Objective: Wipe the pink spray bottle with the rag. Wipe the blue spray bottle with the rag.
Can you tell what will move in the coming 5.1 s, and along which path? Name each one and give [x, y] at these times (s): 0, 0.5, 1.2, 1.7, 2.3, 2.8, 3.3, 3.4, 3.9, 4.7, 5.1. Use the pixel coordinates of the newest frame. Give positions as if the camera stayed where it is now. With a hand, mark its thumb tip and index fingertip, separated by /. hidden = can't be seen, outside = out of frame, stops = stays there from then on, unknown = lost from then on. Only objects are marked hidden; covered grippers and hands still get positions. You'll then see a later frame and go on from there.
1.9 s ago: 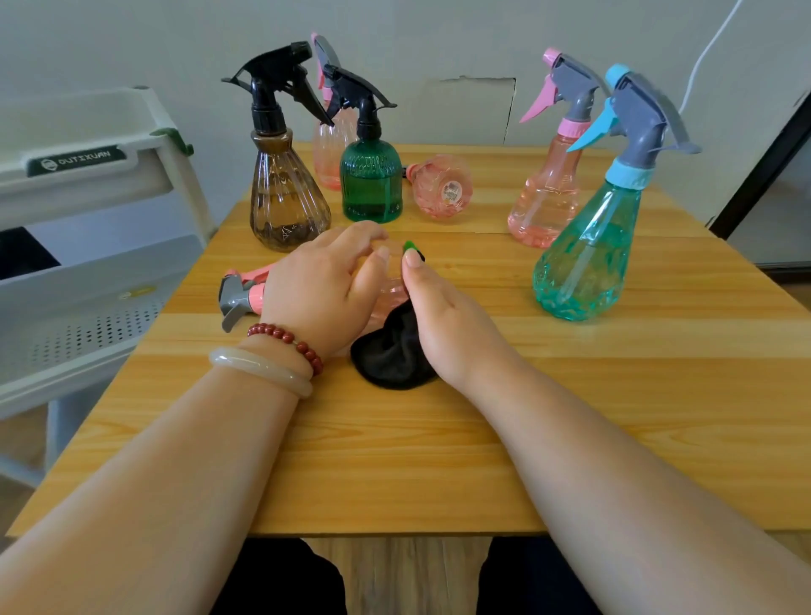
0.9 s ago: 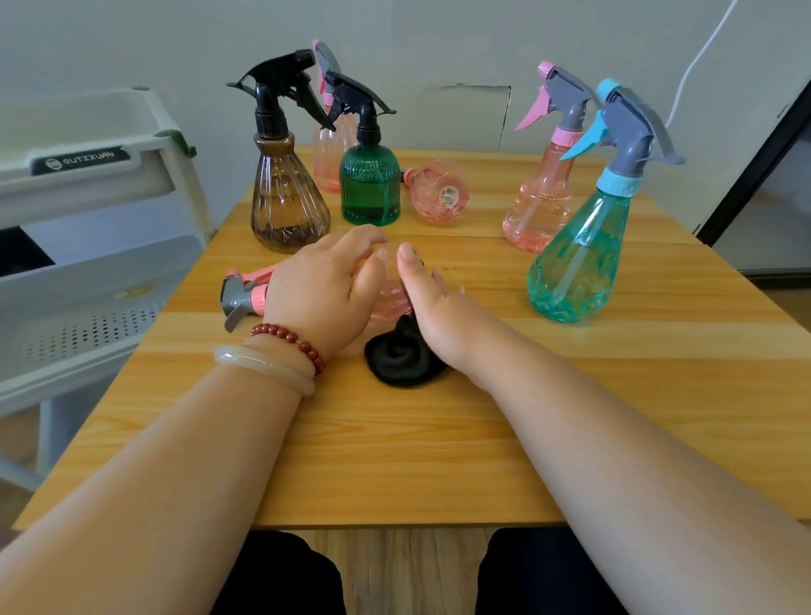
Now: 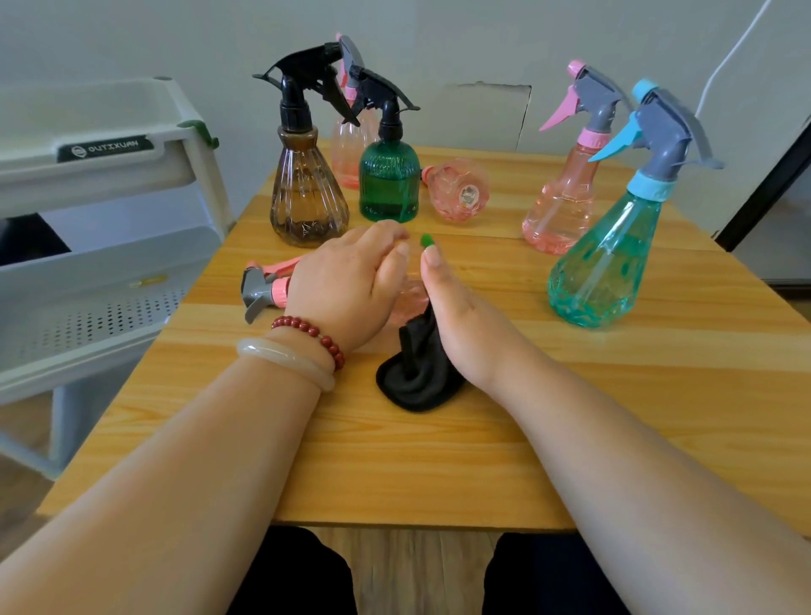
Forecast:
pink cone-shaped spray bottle with coral trigger: [404, 301] [395, 280] [431, 219] [410, 181] [321, 203] [304, 191] [306, 184] [305, 184] [306, 176] stops
black and green rag: [421, 360] [431, 360] [474, 329] [474, 332] [452, 325] [449, 332] [452, 327] [453, 326] [458, 348] [527, 355] [515, 349]
teal-blue spray bottle: [621, 235] [621, 235] [621, 235] [621, 235] [621, 235] [621, 235] [621, 235] [621, 235] [621, 235] [621, 235] [603, 230]
left hand: [400, 242]/[406, 231] [378, 230]/[399, 237] [416, 218]/[410, 203] [455, 182]/[393, 188] [365, 240]/[305, 181] [340, 230]/[273, 163] [325, 219]/[283, 158] [325, 221]/[279, 155] [361, 238]/[364, 214] [522, 355]/[509, 282] [499, 316]/[484, 265]
right hand: [420, 242]/[417, 240] [368, 320]/[388, 225] [431, 263]/[473, 188] [412, 263]/[466, 191] [411, 289]/[432, 205] [418, 284]/[432, 210] [433, 271]/[448, 200] [434, 271]/[452, 200] [438, 288]/[447, 219] [582, 249]/[642, 227] [554, 251]/[603, 224]

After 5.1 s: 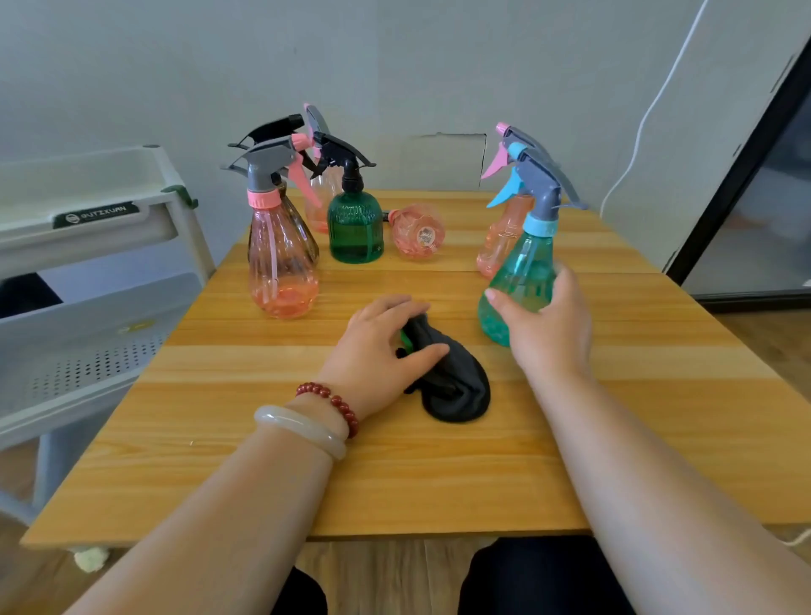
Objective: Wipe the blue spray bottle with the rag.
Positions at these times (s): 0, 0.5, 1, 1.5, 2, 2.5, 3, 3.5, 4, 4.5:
black and green rag: [447, 372] [438, 374] [432, 379] [423, 307] [411, 307] [423, 280] [384, 160] [384, 191] [408, 203] [380, 193]
teal-blue spray bottle: [528, 264] [411, 236] [368, 281] [368, 280] [365, 280] [365, 277] [373, 282] [366, 281] stops
left hand: [442, 344]/[430, 299] [387, 295]/[370, 245] [381, 322]/[369, 272] [381, 313]/[354, 254] [379, 302]/[353, 249] [347, 269]/[318, 238] [355, 199]/[344, 176] [340, 192]/[342, 165] [336, 190]/[338, 162] [339, 197]/[341, 170]
right hand: [488, 284]/[531, 258] [383, 275]/[402, 237] [388, 281]/[385, 264] [424, 255]/[431, 222] [410, 268]/[405, 233] [420, 224]/[448, 221] [353, 150]/[354, 129] [365, 168]/[355, 154] [393, 173]/[383, 172] [361, 166]/[354, 160]

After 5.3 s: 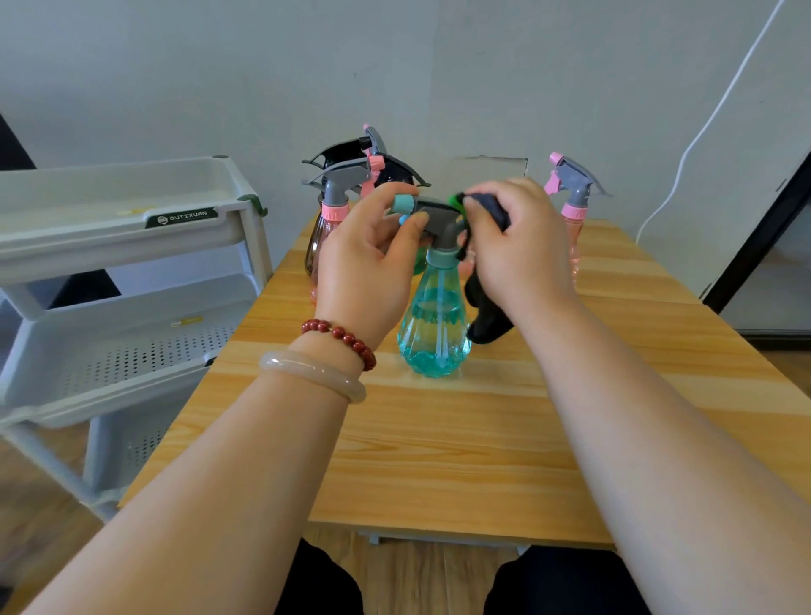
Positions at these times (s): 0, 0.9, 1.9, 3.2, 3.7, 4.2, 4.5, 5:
black and green rag: [484, 222] [464, 250] [463, 243] [496, 292] [476, 293] [495, 286] [477, 291] [511, 296]
left hand: [416, 214]/[421, 194] [418, 212]/[429, 194] [418, 211]/[427, 192] [416, 208]/[418, 165] [444, 211]/[448, 197] [449, 210]/[454, 197] [445, 212]/[452, 198] [476, 277]/[388, 195]
right hand: [470, 197]/[461, 193] [467, 229]/[462, 218] [461, 229]/[456, 219] [508, 233]/[514, 221] [493, 201]/[493, 251] [548, 202]/[519, 234] [493, 195]/[491, 246] [558, 215]/[523, 228]

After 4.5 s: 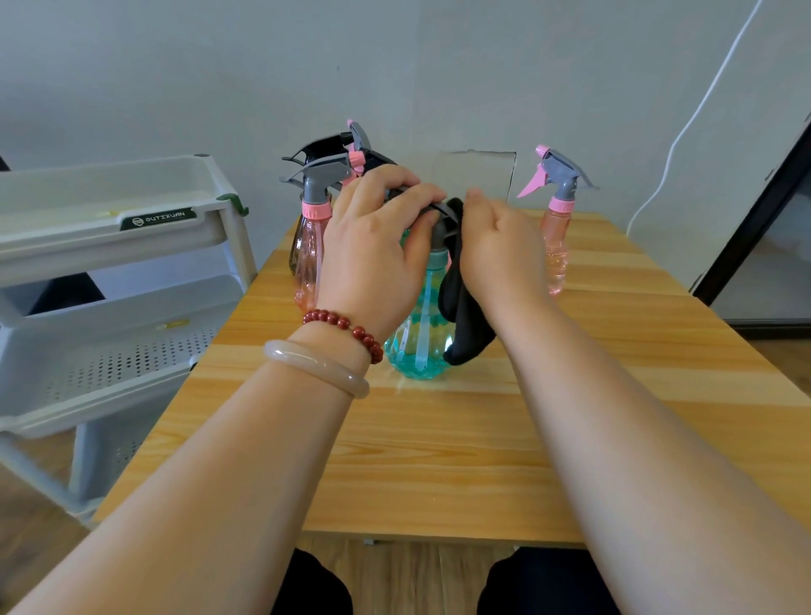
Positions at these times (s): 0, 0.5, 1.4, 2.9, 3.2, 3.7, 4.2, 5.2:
black and green rag: [460, 289] [495, 293] [484, 170] [463, 303] [458, 235] [516, 301] [435, 212] [442, 234]
left hand: [424, 208]/[432, 194] [459, 274]/[365, 192] [427, 218]/[441, 195] [426, 212]/[443, 202] [426, 213]/[443, 203] [428, 212]/[451, 205] [418, 220]/[451, 195] unknown
right hand: [475, 190]/[473, 243] [541, 210]/[506, 224] [496, 169]/[489, 140] [484, 278]/[466, 270] [470, 224]/[452, 219] [530, 261]/[529, 236] [430, 248]/[442, 190] [451, 268]/[461, 205]

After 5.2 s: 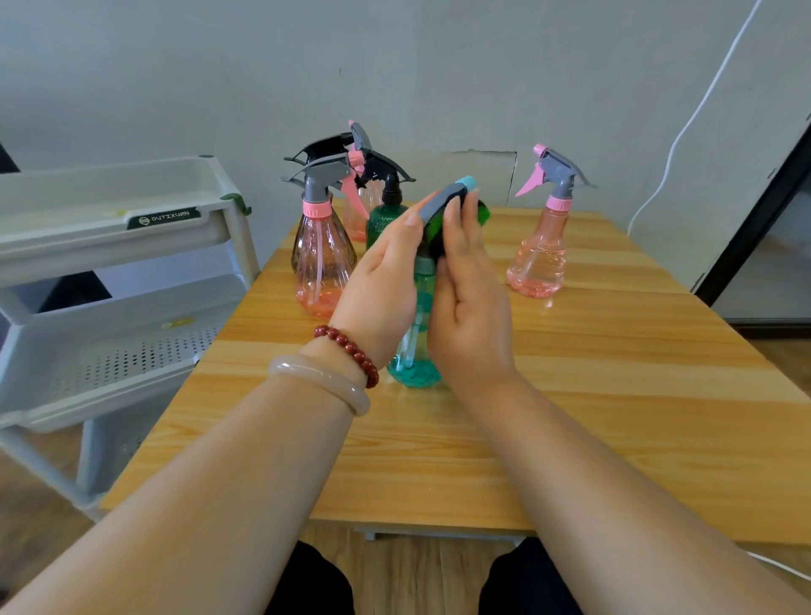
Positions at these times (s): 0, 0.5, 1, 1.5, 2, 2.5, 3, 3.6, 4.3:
black and green rag: [438, 231] [460, 280] [440, 310] [423, 304] [430, 302] [447, 295] [430, 323] [423, 311] [434, 332]
right hand: [447, 264]/[456, 202] [473, 279]/[471, 239] [441, 273]/[438, 261] [433, 280]/[438, 240] [437, 289]/[426, 250] [444, 294]/[441, 265] [434, 284]/[440, 262] [431, 280]/[427, 247] [436, 280]/[415, 271]

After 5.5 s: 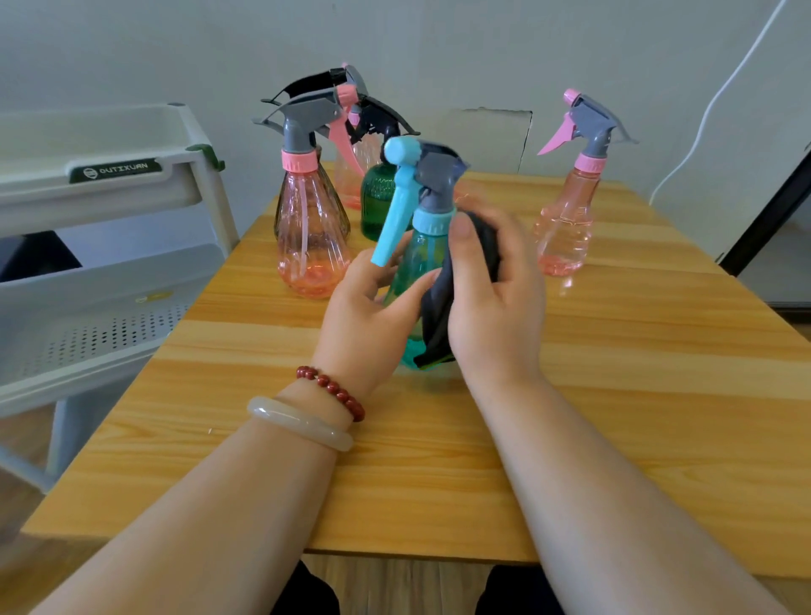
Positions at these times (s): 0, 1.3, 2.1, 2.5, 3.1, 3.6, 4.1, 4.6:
black and green rag: [442, 294] [435, 277] [443, 306] [443, 298] [432, 306] [446, 299] [428, 306] [432, 311]
left hand: [440, 274]/[424, 226] [422, 267]/[412, 219] [420, 274]/[415, 225] [422, 275]/[419, 225] [427, 279]/[421, 242] [429, 272]/[412, 224] [422, 274]/[418, 222] [415, 260]/[414, 233]
right hand: [462, 219]/[459, 204] [463, 227]/[459, 201] [454, 242]/[429, 227] [457, 238]/[441, 203] [435, 249]/[444, 195] [456, 244]/[459, 199] [445, 245]/[450, 188] [437, 249]/[430, 211]

